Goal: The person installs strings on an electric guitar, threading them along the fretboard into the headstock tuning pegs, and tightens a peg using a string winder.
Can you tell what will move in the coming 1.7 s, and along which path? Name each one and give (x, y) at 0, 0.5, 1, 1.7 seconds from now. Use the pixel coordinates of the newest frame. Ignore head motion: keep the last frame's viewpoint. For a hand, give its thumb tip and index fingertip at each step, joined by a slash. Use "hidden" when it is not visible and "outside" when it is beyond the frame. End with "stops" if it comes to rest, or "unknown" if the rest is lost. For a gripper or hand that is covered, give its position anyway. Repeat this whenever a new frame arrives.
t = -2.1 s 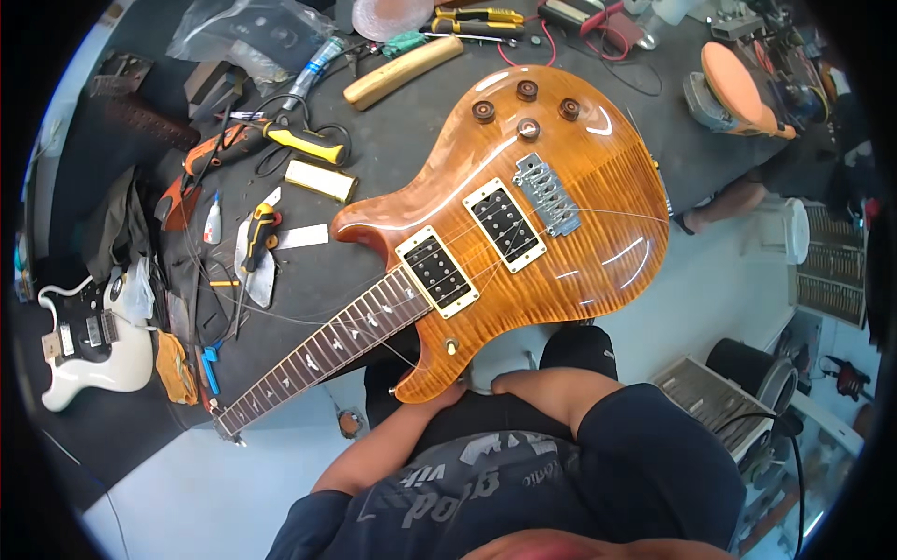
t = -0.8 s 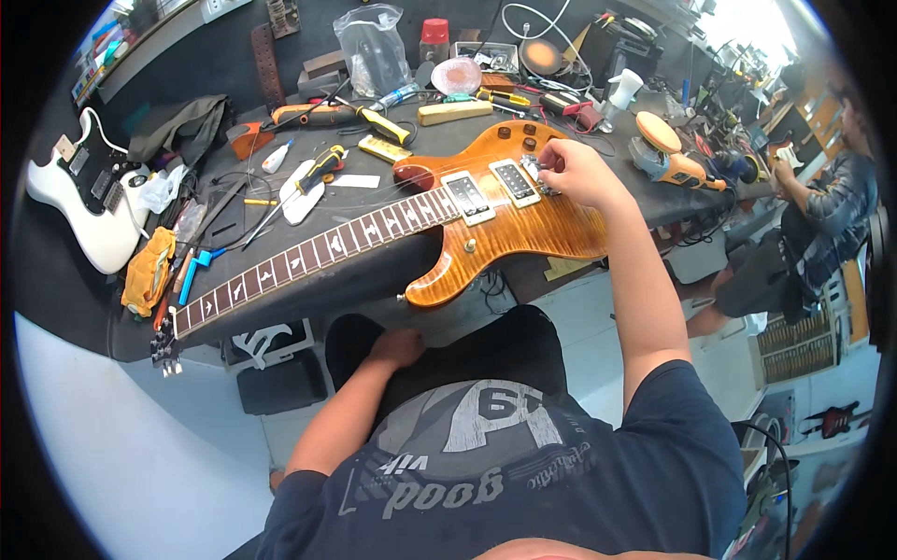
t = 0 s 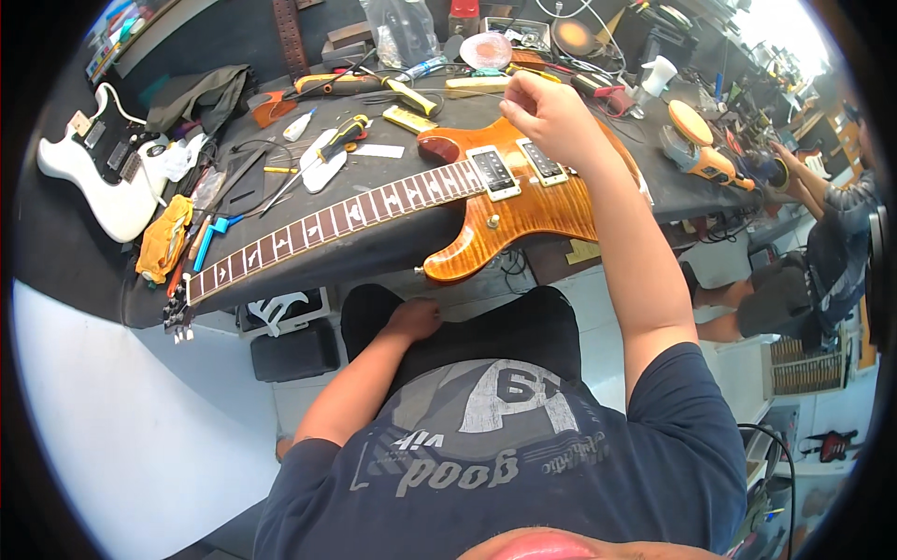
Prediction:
thin metal guitar string: (500, 101) (450, 165) (653, 144) (617, 185)
left hand: (438, 315)/(432, 310) (440, 339)/(436, 327) (417, 348)/(415, 337) (437, 346)/(436, 335)
right hand: (504, 105)/(513, 100) (450, 168)/(453, 158) (674, 143)/(675, 140) (652, 205)/(644, 201)

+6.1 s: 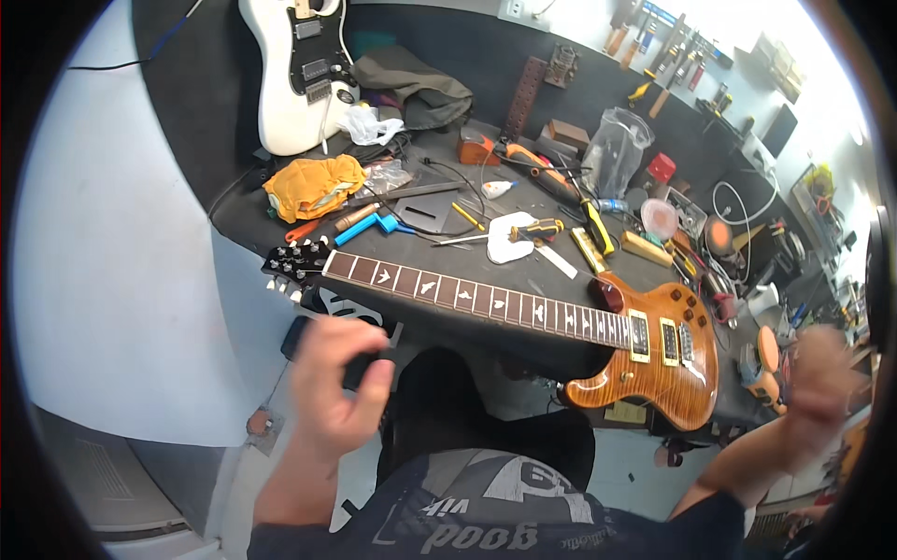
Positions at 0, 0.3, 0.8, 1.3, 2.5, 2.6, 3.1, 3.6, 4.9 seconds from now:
thin metal guitar string: hidden hidden hidden (505, 384) (331, 245) (328, 245) (323, 243) (301, 254) (292, 253)
left hand: (384, 360)/(377, 337) (407, 392)/(408, 382) (444, 408)/(446, 399) (405, 402)/(405, 392) (290, 289)/(276, 263) (289, 290)/(277, 264) (305, 293)/(296, 261) (301, 289)/(287, 260) (286, 252)/(290, 246)
right hand: (780, 404)/(789, 385) (659, 391)/(656, 384) (660, 394)/(672, 389) (566, 381)/(560, 372) (334, 246)/(341, 245) (333, 247)/(340, 246) (323, 243)/(330, 245) (301, 248)/(306, 246) (295, 257)/(302, 252)

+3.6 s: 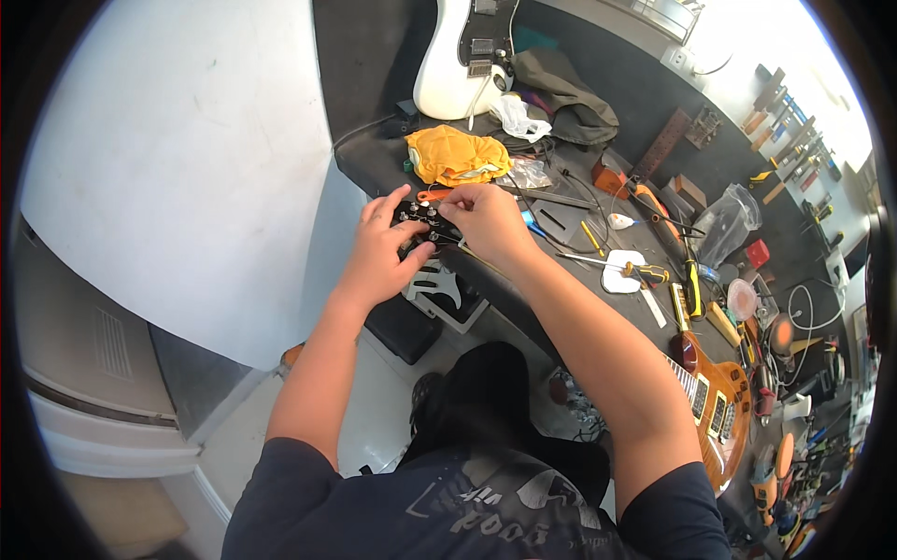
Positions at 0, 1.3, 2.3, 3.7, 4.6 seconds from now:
thin metal guitar string: (442, 211) (427, 207) (424, 209) (427, 207) (418, 206)
left hand: (429, 244)/(423, 212) (420, 205)/(425, 200) (418, 207)/(422, 205) (415, 206)/(419, 205) (385, 208)/(389, 202)
right hand: (444, 207)/(447, 206) (431, 212)/(437, 210) (431, 212)/(435, 206) (434, 212)/(433, 209) (431, 208)/(424, 204)

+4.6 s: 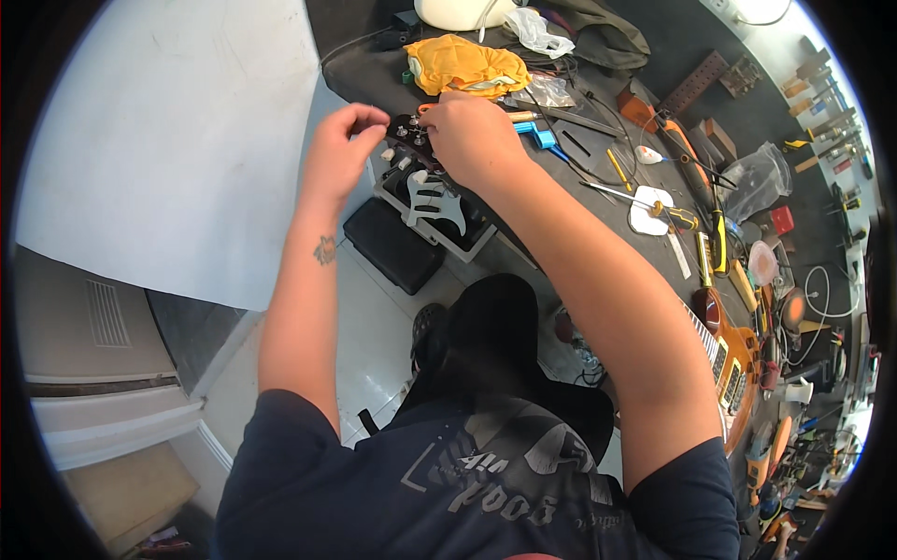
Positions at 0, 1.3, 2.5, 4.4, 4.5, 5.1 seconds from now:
left hand: (380, 125)/(385, 118) (434, 201)/(437, 198) (399, 153)/(408, 176) (409, 160)/(403, 162) (407, 161)/(402, 159) (410, 164)/(418, 161)

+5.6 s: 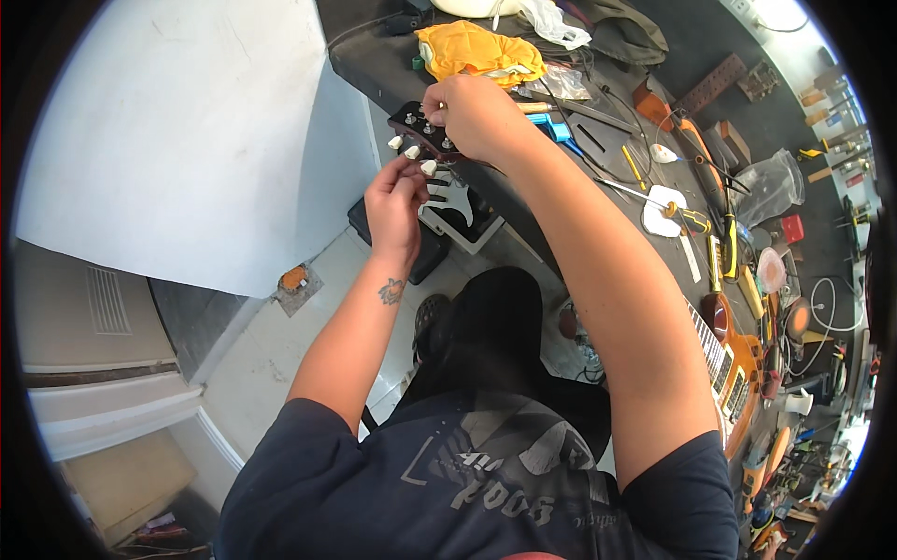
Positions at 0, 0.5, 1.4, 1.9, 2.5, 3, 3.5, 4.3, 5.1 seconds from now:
left hand: (416, 173)/(428, 161) (413, 181)/(424, 163) (410, 151)/(418, 151) (406, 145)/(422, 146) (411, 147)/(421, 148) (414, 149)/(417, 140) (418, 154)/(415, 145) (430, 152)/(425, 153) (423, 158)/(420, 148)
right hand: (438, 115)/(437, 115) (431, 113)/(434, 113) (429, 125)/(422, 121) (429, 129)/(419, 121) (429, 127)/(421, 120) (428, 131)/(418, 123) (429, 130)/(420, 121) (431, 118)/(431, 115) (441, 125)/(441, 113)

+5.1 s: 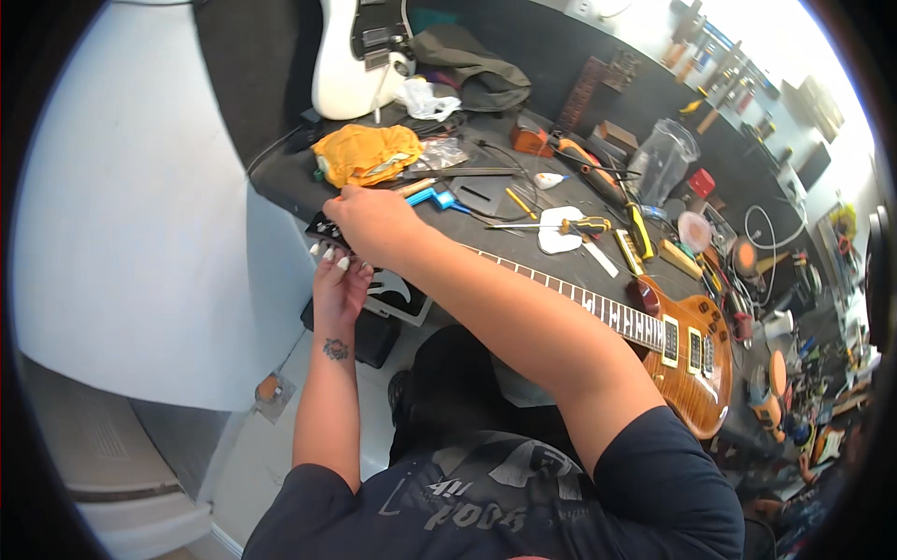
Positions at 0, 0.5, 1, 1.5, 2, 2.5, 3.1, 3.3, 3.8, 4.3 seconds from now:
yellow cloth: (366, 153) (366, 153) (366, 153) (363, 125) (309, 133) (328, 156) (333, 135) (335, 135) (330, 150) (330, 150)
thin metal guitar string: (329, 214) (537, 171) (521, 196) (611, 166) (721, 224) (758, 280) (697, 304) (718, 340) (678, 311) (699, 298)
left hand: (349, 251)/(344, 244) (353, 281)/(359, 275) (382, 216)/(381, 206) (336, 114)/(330, 117) (300, 117)/(296, 118) (285, 153)/(287, 150) (348, 160)/(346, 154) (344, 156)/(336, 149) (419, 187)/(419, 162) (521, 352)/(522, 339)
right hand: (353, 222)/(351, 211) (558, 154)/(570, 154) (541, 205)/(546, 201) (678, 172)/(680, 173) (739, 229)/(738, 236) (772, 287)/(771, 292) (768, 347)/(771, 338) (754, 367)/(756, 359) (733, 327)/(732, 328) (732, 311)/(730, 313)

